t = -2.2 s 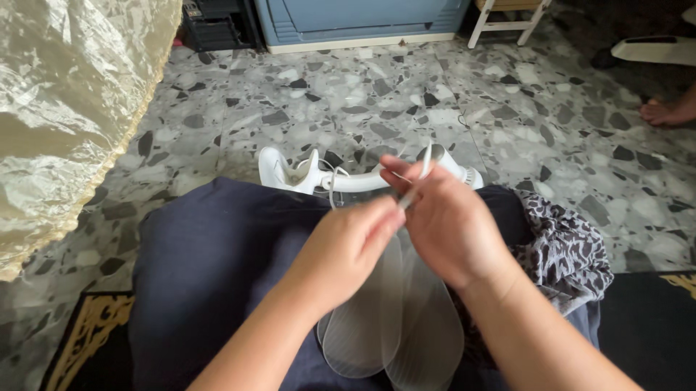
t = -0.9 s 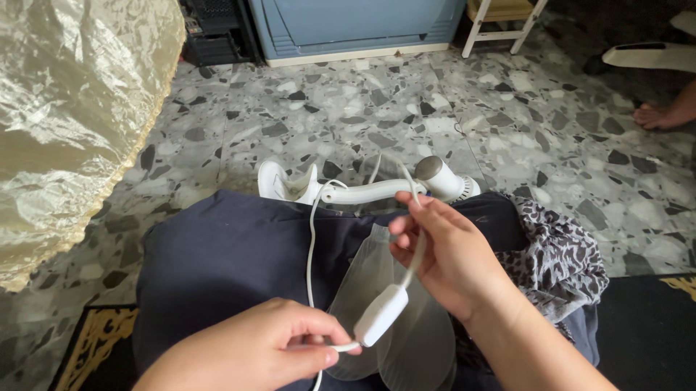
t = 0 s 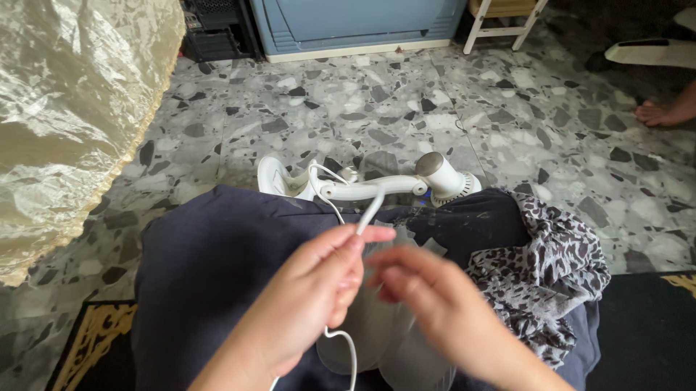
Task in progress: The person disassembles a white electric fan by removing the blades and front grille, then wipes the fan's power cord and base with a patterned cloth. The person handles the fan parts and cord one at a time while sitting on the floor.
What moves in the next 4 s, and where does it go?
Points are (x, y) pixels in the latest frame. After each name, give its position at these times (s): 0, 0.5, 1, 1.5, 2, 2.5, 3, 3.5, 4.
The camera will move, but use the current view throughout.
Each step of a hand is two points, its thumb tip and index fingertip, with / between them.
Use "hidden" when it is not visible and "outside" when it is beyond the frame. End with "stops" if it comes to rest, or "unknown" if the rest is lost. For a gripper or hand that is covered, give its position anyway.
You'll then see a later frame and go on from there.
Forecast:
white power cord with switch: (357, 237) (416, 279) (362, 219) (330, 266) (323, 316) (328, 325) (339, 320) (329, 345) (363, 349)
leopard-print cloth: (541, 272) (541, 272) (541, 272) (512, 299) (506, 256) (471, 248) (509, 245) (520, 217) (491, 257)
left hand: (352, 247)/(385, 245) (368, 252)/(395, 241) (337, 127)/(355, 119) (361, 180)/(387, 175) (385, 204)/(408, 212) (376, 208)/(394, 225) (383, 209)/(398, 225) (374, 197)/(376, 234) (425, 234)/(424, 263)
right hand: (390, 273)/(372, 265) (427, 193)/(399, 194) (375, 227)/(381, 211) (506, 243)/(511, 230) (550, 164)/(520, 169) (485, 218)/(483, 206) (502, 228)/(496, 225) (615, 140)/(571, 150) (447, 202)/(425, 212)

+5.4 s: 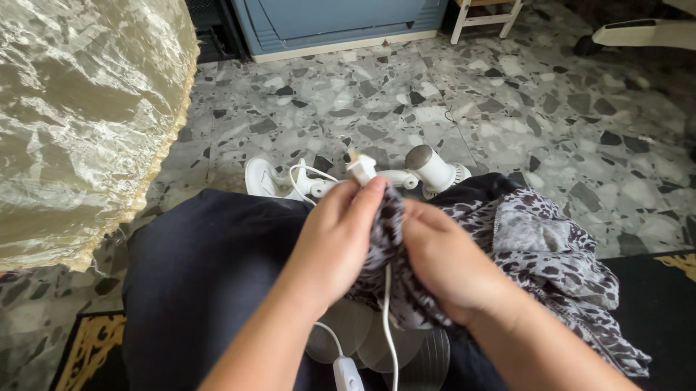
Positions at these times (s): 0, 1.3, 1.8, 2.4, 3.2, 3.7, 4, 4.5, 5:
white power cord with switch: (387, 293) (367, 295) (321, 189) (389, 237) (368, 233) (402, 213) (396, 226) (395, 228) (357, 133)
leopard-print cloth: (506, 261) (497, 261) (499, 262) (497, 262) (495, 267) (504, 268) (497, 270) (496, 267) (446, 232)
left hand: (374, 181)/(374, 184) (374, 176)/(404, 186) (181, 90)/(216, 75) (370, 201)/(401, 174) (307, 129)/(336, 128) (387, 206)/(346, 174) (374, 199)/(326, 182) (373, 199)/(325, 181) (335, 110)/(310, 86)
right hand: (389, 212)/(359, 216) (399, 223)/(362, 211) (396, 247)/(362, 244) (420, 204)/(386, 194) (380, 291)/(349, 243) (400, 242)/(372, 228) (430, 227)/(399, 236) (426, 223)/(400, 228) (395, 129)/(375, 136)

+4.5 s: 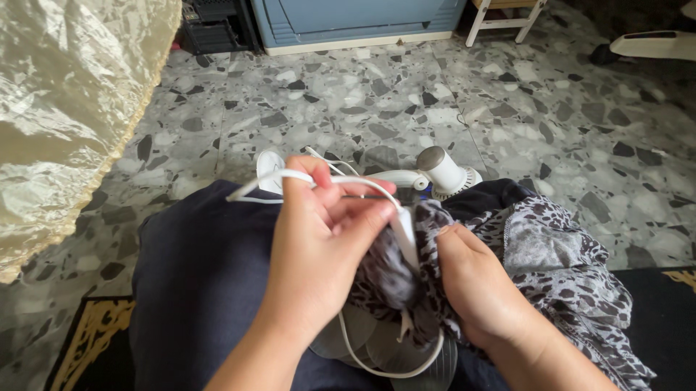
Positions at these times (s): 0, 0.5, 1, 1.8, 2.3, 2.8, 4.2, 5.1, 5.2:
white power cord with switch: (403, 234) (373, 135) (347, 133) (269, 105) (224, 99) (374, 167) (298, 119) (360, 113) (362, 106)
leopard-print cloth: (506, 277) (455, 239) (463, 246) (485, 256) (479, 249) (479, 257) (501, 255) (490, 249) (490, 248)
left hand: (383, 204)/(334, 184) (347, 111)/(322, 85) (315, 89)/(349, 97) (200, 57)/(247, 67) (169, 80)/(235, 101) (363, 175)/(357, 148) (155, 14)/(175, 24) (350, 155)/(355, 153) (341, 151)/(344, 151)
right hand: (435, 229)/(407, 232) (408, 132)/(386, 137) (374, 175)/(356, 177) (384, 188)/(356, 190) (415, 169)/(395, 167) (383, 196)/(366, 205) (379, 214)/(374, 208) (376, 191)/(370, 177) (375, 191)/(371, 177)

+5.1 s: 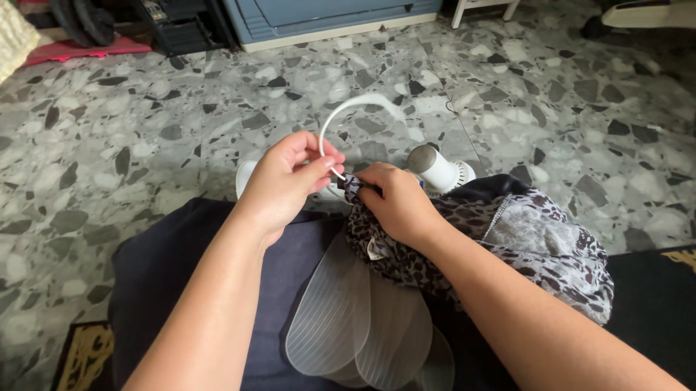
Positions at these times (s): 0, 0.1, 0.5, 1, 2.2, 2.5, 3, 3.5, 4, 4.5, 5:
white clip fan body: (353, 185) (353, 185) (353, 185) (350, 183) (350, 160) (374, 107) (405, 109) (393, 89) (336, 68) (318, 71) (294, 68)
white power cord with switch: (332, 119) (334, 112) (325, 121) (334, 119) (334, 119) (329, 126) (349, 128) (341, 127) (325, 120) (322, 115) (296, 118)
leopard-print cloth: (484, 244) (483, 243) (479, 242) (472, 238) (473, 239) (456, 228) (452, 226) (451, 218) (463, 227) (471, 227) (474, 234)
left hand: (331, 160)/(336, 157) (321, 155)/(324, 154) (271, 153)/(254, 133) (283, 175)/(297, 164) (297, 144)/(292, 134) (282, 119)/(278, 113) (349, 155)/(318, 139) (345, 189)/(314, 145) (328, 156)/(279, 123) (318, 148)/(270, 124) (306, 135)/(261, 119)
right hand: (362, 194)/(355, 179) (361, 193)/(357, 179) (384, 187)/(380, 179) (409, 176)/(400, 174) (405, 160)/(382, 176) (409, 138)/(381, 155) (398, 135)/(388, 124) (396, 131)/(387, 107) (398, 145)/(375, 144) (335, 228)/(331, 189) (365, 177)/(374, 153)

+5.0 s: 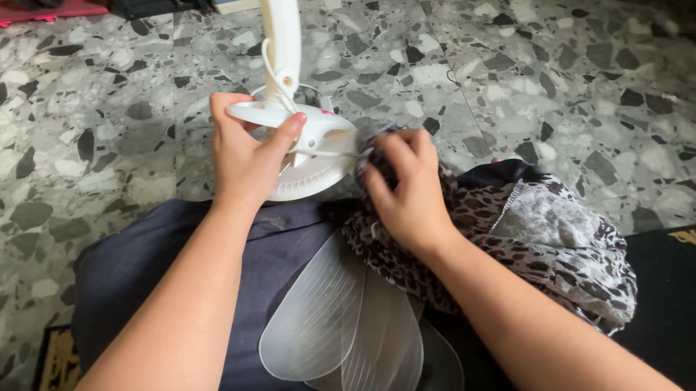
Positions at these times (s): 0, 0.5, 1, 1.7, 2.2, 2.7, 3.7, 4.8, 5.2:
white clip fan body: (283, 46) (312, 55) (295, 45) (325, 50) (335, 47) (288, 48) (220, 64) (257, 91) (209, 97)
white power cord with switch: (288, 109) (298, 110) (294, 103) (313, 109) (329, 127) (362, 139) (304, 177) (306, 172) (307, 170)
left hand: (301, 120)/(250, 102) (315, 132)/(258, 105) (311, 127)/(253, 104) (327, 135)/(271, 106) (334, 134)/(283, 84) (331, 81)/(276, 42) (298, 100)/(252, 64) (335, 135)/(313, 109) (305, 128)/(274, 106)
right hand: (369, 169)/(379, 142) (321, 224)/(334, 180) (322, 214)/(345, 151) (380, 157)/(388, 139) (392, 144)/(385, 135) (393, 147)/(401, 133) (366, 172)/(364, 137) (356, 192)/(363, 146) (366, 179)/(384, 142)

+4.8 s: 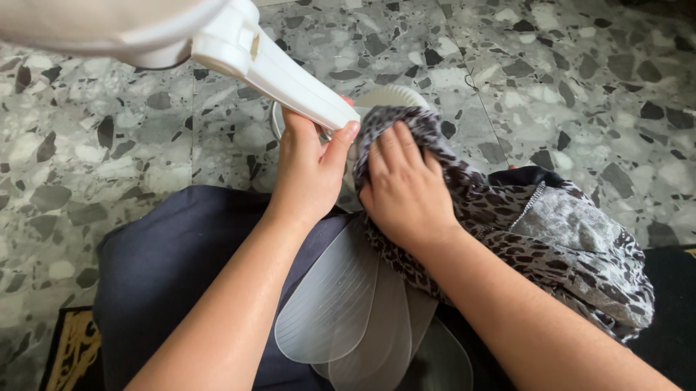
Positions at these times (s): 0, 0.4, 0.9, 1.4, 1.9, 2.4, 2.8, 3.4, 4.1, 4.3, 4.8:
white clip fan body: (277, 76) (230, 80) (218, 57) (235, 68) (257, 43) (249, 55) (231, 82) (223, 92) (215, 85) (184, 81) (215, 70)
white power cord with switch: (325, 155) (328, 152) (323, 144) (329, 155) (330, 148) (323, 157) (319, 151) (322, 90) (311, 71) (294, 71) (314, 73)
leopard-print cloth: (500, 223) (498, 219) (499, 222) (495, 230) (500, 232) (501, 223) (501, 225) (502, 211) (506, 198) (503, 202) (497, 213)
left hand: (352, 124)/(330, 97) (322, 116)/(292, 92) (313, 97)/(279, 68) (322, 116)/(301, 84) (316, 62)/(259, 34) (312, 83)/(261, 46) (305, 110)/(279, 89) (305, 115)/(266, 96) (301, 111)/(264, 87) (274, 101)/(240, 85) (295, 91)/(271, 71)
right hand: (368, 183)/(378, 137) (379, 170)/(398, 135) (374, 180)/(390, 138) (403, 141)/(421, 117) (408, 139)/(418, 126) (373, 174)/(382, 116) (373, 179)/(364, 131) (377, 169)/(394, 105) (376, 168)/(391, 90) (389, 195)/(387, 133) (420, 165)/(399, 123)

